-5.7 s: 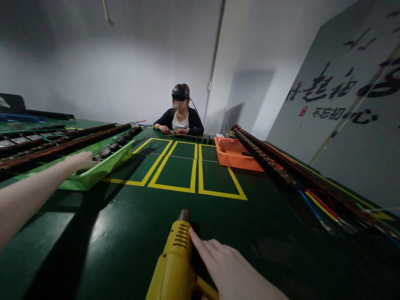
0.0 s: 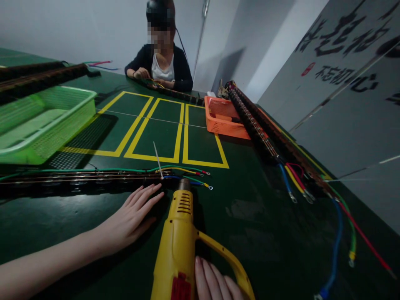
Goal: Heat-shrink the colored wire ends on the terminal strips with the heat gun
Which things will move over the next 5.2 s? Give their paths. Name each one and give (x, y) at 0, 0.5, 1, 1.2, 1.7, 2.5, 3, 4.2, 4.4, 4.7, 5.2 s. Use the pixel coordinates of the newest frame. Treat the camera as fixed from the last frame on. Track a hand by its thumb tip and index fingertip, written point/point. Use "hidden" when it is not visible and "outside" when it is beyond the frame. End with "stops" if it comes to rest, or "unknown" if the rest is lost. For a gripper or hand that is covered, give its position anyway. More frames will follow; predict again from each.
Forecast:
yellow heat gun: hidden hidden hidden (170, 256) (143, 266) (193, 247) (166, 235) (190, 245) (187, 247) (163, 247) (165, 248)
long black terminal strip with colored wires: (78, 182) (78, 182) (78, 182) (74, 183) (62, 182) (56, 178) (60, 178) (52, 180) (54, 180) (56, 178) (56, 176)
left hand: (151, 215)/(166, 195) (150, 214)/(165, 194) (150, 206)/(166, 195) (154, 195)/(168, 186) (161, 182)/(169, 170) (162, 175)/(167, 169) (165, 174)/(166, 169) (162, 173)/(163, 170) (162, 176)/(164, 171) stops

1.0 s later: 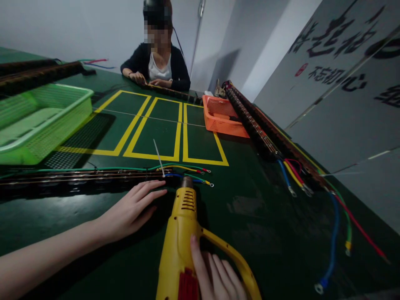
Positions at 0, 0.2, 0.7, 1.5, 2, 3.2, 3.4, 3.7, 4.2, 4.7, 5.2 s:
yellow heat gun: hidden (176, 253) (149, 263) (197, 244) (170, 233) (195, 242) (192, 243) (167, 245) (169, 246) (207, 245) (205, 246)
long black terminal strip with colored wires: (78, 180) (75, 183) (62, 182) (55, 178) (59, 178) (51, 180) (52, 180) (54, 178) (54, 176) (52, 176) (56, 176)
left hand: (153, 205)/(168, 193) (156, 194)/(170, 184) (163, 180)/(171, 169) (164, 173)/(168, 167) (166, 172)/(168, 168) (163, 172)/(165, 169) (164, 175)/(165, 169) stops

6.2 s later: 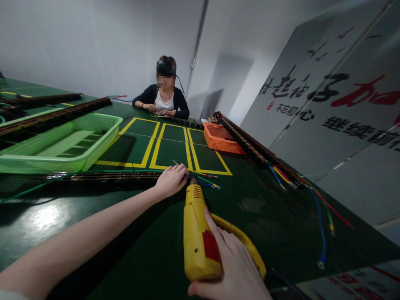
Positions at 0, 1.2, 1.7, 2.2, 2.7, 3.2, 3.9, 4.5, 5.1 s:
yellow heat gun: (199, 231) (210, 228) (220, 227) (189, 231) (188, 230) (191, 229) (212, 224) (184, 226) (205, 225)
right hand: (191, 292)/(210, 212) (201, 275)/(223, 216) (210, 264)/(234, 215) (171, 283)/(202, 216) (173, 289)/(201, 215) (175, 288)/(204, 216) (198, 262)/(226, 214) (164, 277)/(197, 213) (193, 269)/(218, 213)

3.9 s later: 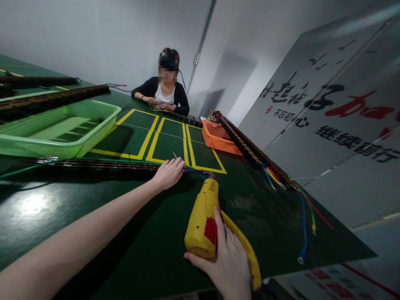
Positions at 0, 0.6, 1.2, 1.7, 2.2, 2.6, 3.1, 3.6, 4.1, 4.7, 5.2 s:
yellow heat gun: (204, 217) (177, 217) (197, 218) (204, 218) (178, 217) (174, 221) (190, 218) (205, 219) (179, 219) (177, 219) (199, 222)
left hand: (184, 169)/(184, 168) (184, 169)/(184, 168) (181, 176)/(183, 166) (184, 178)/(181, 164) (182, 176)/(180, 165) (178, 175)/(180, 165) (184, 177)/(180, 166) (184, 174)/(180, 166) (180, 169)/(180, 165) stops
right hand: (188, 251)/(218, 209) (154, 264)/(191, 206) (183, 258)/(211, 207) (189, 249)/(218, 208) (157, 261)/(193, 205) (149, 275)/(186, 206) (174, 264)/(203, 205) (190, 253)/(219, 209) (157, 264)/(194, 207) (155, 267)/(191, 206) (185, 262)/(213, 210)

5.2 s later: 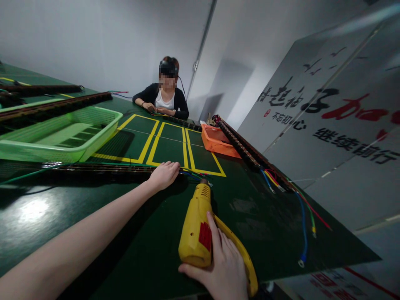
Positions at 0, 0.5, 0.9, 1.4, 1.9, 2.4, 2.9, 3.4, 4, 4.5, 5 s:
yellow heat gun: (198, 224) (183, 220) (168, 221) (180, 222) (204, 224) (199, 221) (172, 222) (179, 223) (213, 230) (189, 225) (180, 220)
left hand: (179, 170)/(179, 169) (178, 168)/(178, 168) (179, 167)/(176, 167) (179, 167)/(177, 168) (178, 168)/(178, 169) (178, 168)/(177, 169) (178, 167)/(177, 167) (179, 168)/(177, 168) (186, 173)/(185, 176) stops
right hand: (184, 265)/(212, 212) (161, 261)/(197, 209) (141, 269)/(181, 207) (159, 270)/(193, 209) (191, 263)/(216, 212) (192, 257)/(211, 203) (158, 269)/(184, 202) (166, 274)/(190, 204) (205, 265)/(225, 215) (173, 272)/(200, 210) (163, 271)/(190, 204)

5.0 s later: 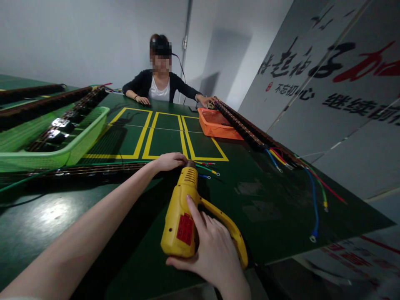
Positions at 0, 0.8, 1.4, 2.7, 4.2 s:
yellow heat gun: (182, 212) (202, 212) (182, 210) (180, 209) (177, 206)
left hand: (184, 162)/(187, 164) (184, 163)/(187, 164) (184, 162)/(187, 163) (185, 162)/(187, 164) (186, 156)/(188, 153)
right hand: (169, 265)/(190, 195) (191, 247)/(213, 196) (168, 256)/(190, 194) (168, 252)/(191, 191) (165, 245)/(188, 189)

